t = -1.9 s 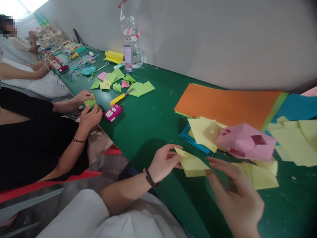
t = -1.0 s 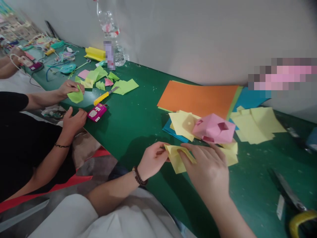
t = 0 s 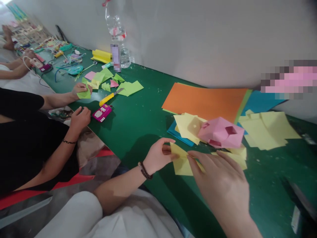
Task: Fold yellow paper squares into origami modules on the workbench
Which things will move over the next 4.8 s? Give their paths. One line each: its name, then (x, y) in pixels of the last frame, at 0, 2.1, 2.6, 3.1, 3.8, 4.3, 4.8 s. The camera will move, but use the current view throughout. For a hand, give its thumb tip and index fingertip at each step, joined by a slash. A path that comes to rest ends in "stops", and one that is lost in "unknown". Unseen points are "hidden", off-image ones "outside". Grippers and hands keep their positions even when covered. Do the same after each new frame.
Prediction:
yellow origami paper square: (182, 161) (183, 158) (178, 155) (178, 156) (184, 152) (178, 151) (178, 151)
left hand: (182, 158)/(174, 143) (178, 155)/(174, 140) (172, 151)/(171, 137) (177, 155)/(176, 141) (174, 151)/(173, 140) stops
right hand: (190, 155)/(191, 156) (199, 158)/(200, 154) (188, 153)/(187, 148) (185, 154)/(185, 149) (193, 148)/(196, 145) (183, 152)/(188, 147) (180, 152)/(187, 140)

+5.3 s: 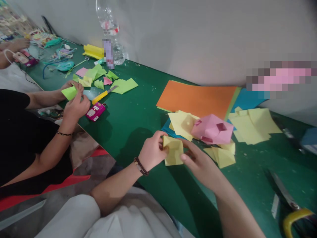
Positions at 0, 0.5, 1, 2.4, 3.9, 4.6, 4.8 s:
yellow origami paper square: (173, 151) (172, 150) (179, 155) (175, 150) (170, 146) (169, 145) (168, 144)
left hand: (166, 149)/(168, 137) (165, 148)/(168, 137) (170, 152)/(172, 140) (170, 145)/(171, 143) (168, 141)/(165, 137) (170, 142)/(165, 136) (171, 141)/(165, 136)
right hand: (180, 150)/(176, 141) (178, 152)/(177, 146) (182, 151)/(186, 151) (179, 154)/(178, 142) (179, 155)/(174, 150) stops

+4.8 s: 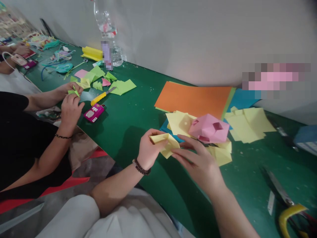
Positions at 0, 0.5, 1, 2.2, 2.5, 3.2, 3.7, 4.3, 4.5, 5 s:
yellow origami paper square: (166, 143) (172, 143) (173, 146) (174, 152) (175, 155) (175, 156) (175, 159) (174, 158) stops
left hand: (169, 141)/(163, 136) (176, 144)/(170, 138) (171, 148)/(168, 134) (173, 152)/(171, 134) (174, 154)/(174, 136) (171, 149)/(172, 153) (172, 152)/(171, 152) (172, 149)/(169, 151) stops
right hand: (176, 152)/(173, 151) (181, 147)/(186, 147) (178, 147)/(183, 143) (176, 148)/(179, 149) (176, 148)/(181, 154) (178, 147)/(181, 150) (177, 149)/(180, 152) (180, 150)/(179, 147) (182, 153)/(177, 150) (177, 151)/(176, 146)

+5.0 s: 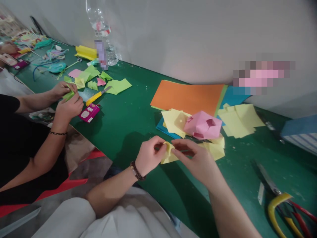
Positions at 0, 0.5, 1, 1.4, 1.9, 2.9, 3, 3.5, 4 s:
left hand: (167, 145)/(167, 147) (167, 148)/(168, 142) (164, 151)/(170, 139) (166, 150)/(170, 145) (167, 146)/(167, 150) (166, 147)/(165, 149) (166, 145)/(164, 148) (170, 145)/(168, 146) (163, 145)/(168, 150)

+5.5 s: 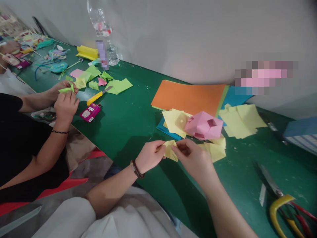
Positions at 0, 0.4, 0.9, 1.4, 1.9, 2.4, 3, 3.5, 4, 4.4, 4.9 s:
yellow origami paper square: (170, 150) (170, 152) (172, 148) (171, 149) (170, 157) (170, 153) (169, 155) (168, 160) (170, 161) (168, 160) (168, 158)
left hand: (168, 146)/(171, 150) (166, 148)/(169, 151) (168, 150)/(171, 146) (166, 151)/(168, 150) (165, 150)/(167, 149) (167, 151)/(169, 155) (164, 152)/(166, 158) (166, 148)/(168, 150) (166, 148)/(168, 149) (165, 147)/(167, 149) (164, 147)/(161, 158)
right hand: (173, 145)/(176, 148) (173, 146)/(174, 143) (179, 150)/(181, 152) (177, 152)/(179, 151) (174, 151)/(175, 153) (173, 149)/(174, 151) (172, 150)/(173, 152) (169, 152)/(170, 152) (173, 151)/(171, 153) (171, 150)/(169, 152) (172, 149)/(170, 147)

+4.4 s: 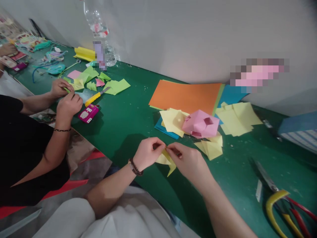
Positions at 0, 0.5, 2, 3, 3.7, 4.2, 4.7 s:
yellow origami paper square: (166, 159) (166, 157) (171, 154) (165, 142) (164, 142) (166, 144) (169, 144)
left hand: (163, 146)/(165, 148) (162, 147)/(159, 157) (172, 155)/(169, 142) (167, 143)/(159, 136) (168, 142)/(168, 139) (167, 146)/(169, 136) (170, 149)/(167, 138)
right hand: (169, 149)/(167, 151) (170, 148)/(168, 146) (178, 141)/(177, 142) (170, 145)/(170, 139) (171, 148)/(170, 145) (170, 149)/(171, 148) (173, 144)/(173, 138)

